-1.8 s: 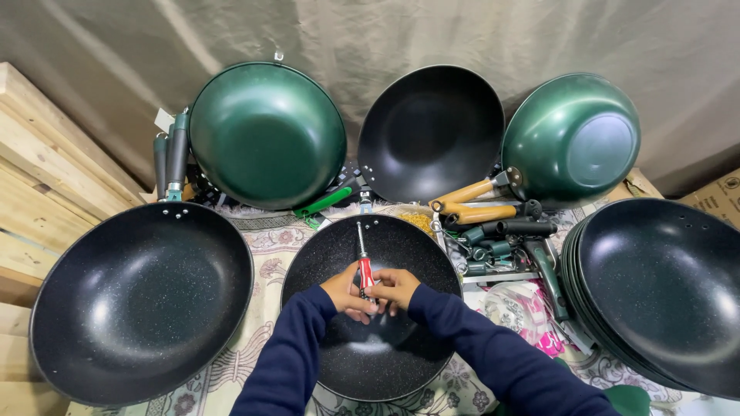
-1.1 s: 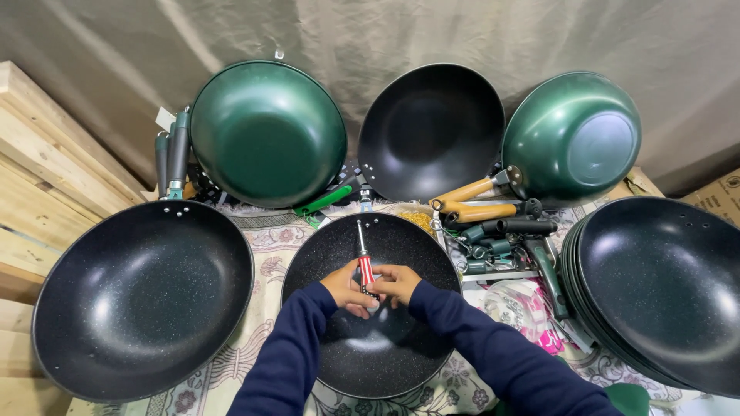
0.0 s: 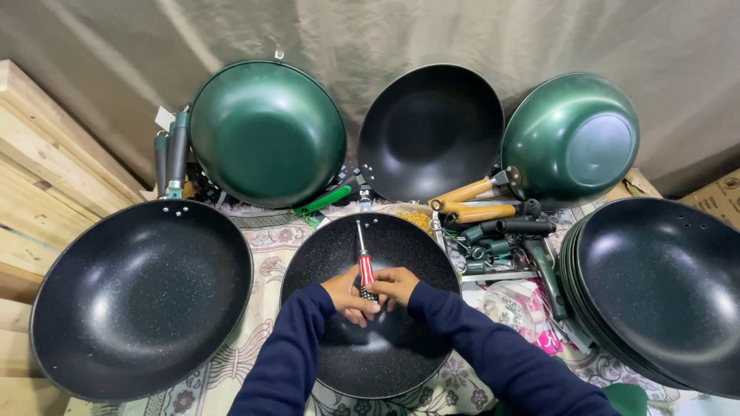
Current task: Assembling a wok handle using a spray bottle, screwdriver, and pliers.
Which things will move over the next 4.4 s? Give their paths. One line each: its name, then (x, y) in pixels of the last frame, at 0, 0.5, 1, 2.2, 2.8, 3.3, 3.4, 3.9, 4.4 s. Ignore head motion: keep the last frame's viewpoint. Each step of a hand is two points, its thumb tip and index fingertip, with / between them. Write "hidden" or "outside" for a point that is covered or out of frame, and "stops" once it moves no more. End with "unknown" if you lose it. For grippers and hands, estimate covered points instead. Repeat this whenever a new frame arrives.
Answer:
left hand: (379, 312)/(372, 277) (377, 309)/(369, 270) (378, 309)/(367, 269) (377, 307)/(367, 263) stops

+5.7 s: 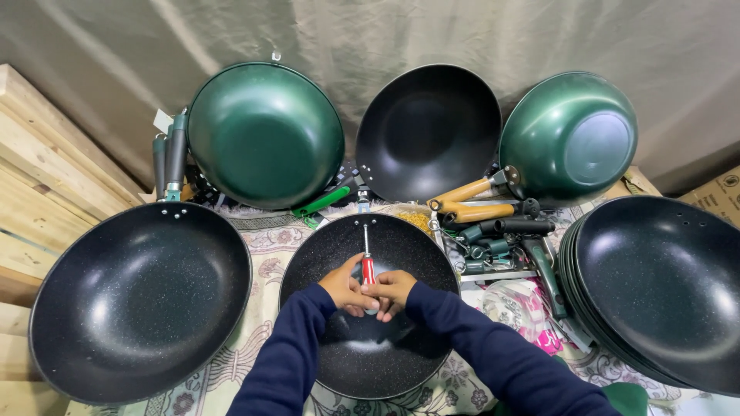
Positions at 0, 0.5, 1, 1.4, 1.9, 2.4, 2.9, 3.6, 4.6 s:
left hand: (377, 309)/(364, 260) (375, 304)/(361, 258) (380, 314)/(363, 256) (379, 315)/(363, 256) (379, 316)/(362, 257) (377, 315)/(368, 264) (376, 317)/(368, 273) stops
right hand: (360, 288)/(371, 299) (364, 281)/(364, 289) (361, 290)/(361, 289) (361, 293)/(362, 288) (365, 291)/(365, 283) (364, 292)/(364, 280) (365, 298)/(365, 286) (365, 299)/(365, 285) (360, 292)/(362, 291)

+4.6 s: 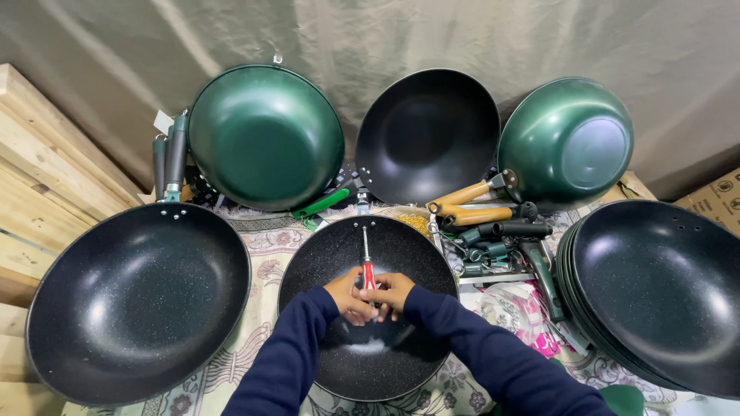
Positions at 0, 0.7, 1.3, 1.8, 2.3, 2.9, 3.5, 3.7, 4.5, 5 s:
right hand: (360, 294)/(362, 293) (363, 297)/(365, 289) (363, 294)/(369, 286) (361, 294)/(369, 289) (366, 286)/(368, 279) stops

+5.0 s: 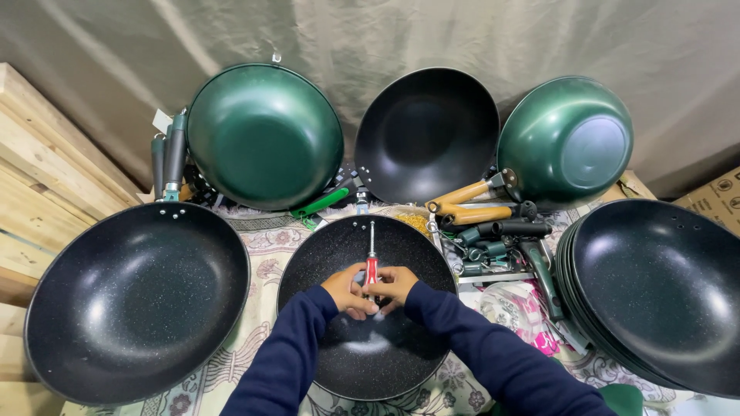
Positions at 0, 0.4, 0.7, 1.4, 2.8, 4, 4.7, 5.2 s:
red flag-pattern screwdriver: (371, 268) (372, 268) (372, 269) (369, 268) (372, 268) (370, 267) (379, 271) (453, 229)
left hand: (376, 312)/(370, 269) (377, 314)/(372, 273) (379, 313)/(376, 272) (377, 309)/(373, 270) (378, 309)/(371, 270) (380, 310)/(374, 270) (385, 308)/(377, 271) (455, 269)/(443, 230)
right hand: (363, 290)/(366, 282) (364, 291)/(366, 282) (365, 287)/(368, 280) (363, 286)/(364, 277) (362, 294)/(366, 283) (362, 293)/(364, 282) (373, 280)/(374, 275) (445, 243)/(450, 230)

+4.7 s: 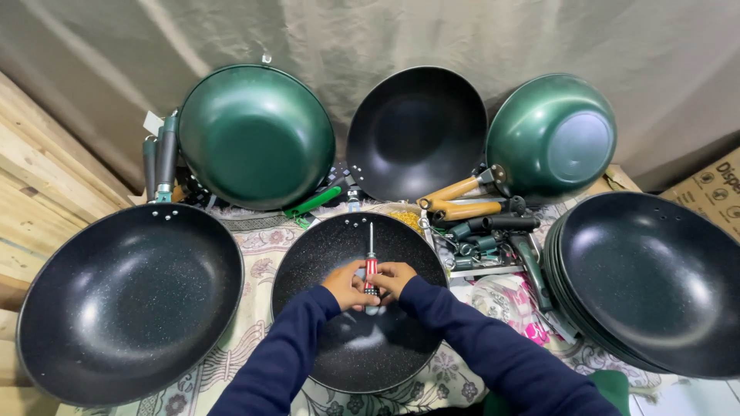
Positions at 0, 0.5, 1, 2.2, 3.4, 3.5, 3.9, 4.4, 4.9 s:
red flag-pattern screwdriver: (371, 268) (443, 225) (443, 252) (456, 252) stops
black speckled wok: (360, 304) (360, 304) (358, 304) (347, 329) stops
dark gray tubular handle grip: (512, 223) (512, 223) (512, 223) (519, 223) (469, 216) (455, 217) (435, 234) (450, 248) (448, 241)
left hand: (378, 305)/(370, 269) (446, 265)/(434, 227) (449, 272)/(426, 225) (427, 272)/(417, 239) (453, 241)/(448, 207) (442, 234)/(435, 193) (433, 263)/(425, 224) (445, 291)/(447, 250) (413, 286)/(438, 246)
right hand: (366, 278)/(367, 273) (436, 240)/(441, 227) (441, 253)/(452, 244) (475, 236)/(473, 233) (460, 221)/(471, 209) (437, 235)/(454, 219) (438, 230)/(450, 204) (446, 217)/(448, 211) (452, 223)/(453, 213)

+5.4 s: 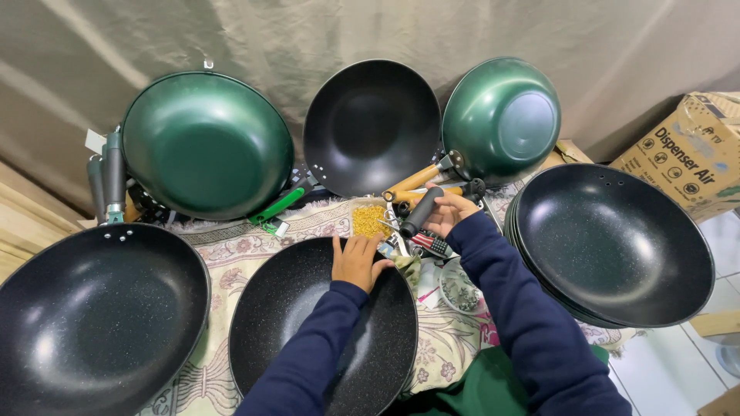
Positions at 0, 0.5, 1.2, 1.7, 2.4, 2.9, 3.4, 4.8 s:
black speckled wok: (323, 332) (323, 347) stops
dark gray tubular handle grip: (421, 211) (420, 212) (412, 223) (406, 222) (401, 227) (387, 220) (387, 220) hidden
dark green handle end cap: hidden hidden hidden hidden hidden hidden (438, 223) (407, 217)
left hand: (391, 261)/(380, 233) (395, 259)/(378, 251) (391, 258)/(377, 252) (390, 259)/(376, 254) (396, 261)/(378, 243) (385, 249)/(368, 246) (426, 248)/(424, 231) (398, 201)/(394, 197)
right hand: (434, 200)/(427, 182) (426, 194)/(434, 184) (416, 210)/(429, 193) (404, 219)/(428, 191) (395, 231)/(418, 196) (420, 214)/(429, 191) (447, 220)/(442, 214) (396, 221)/(397, 198)

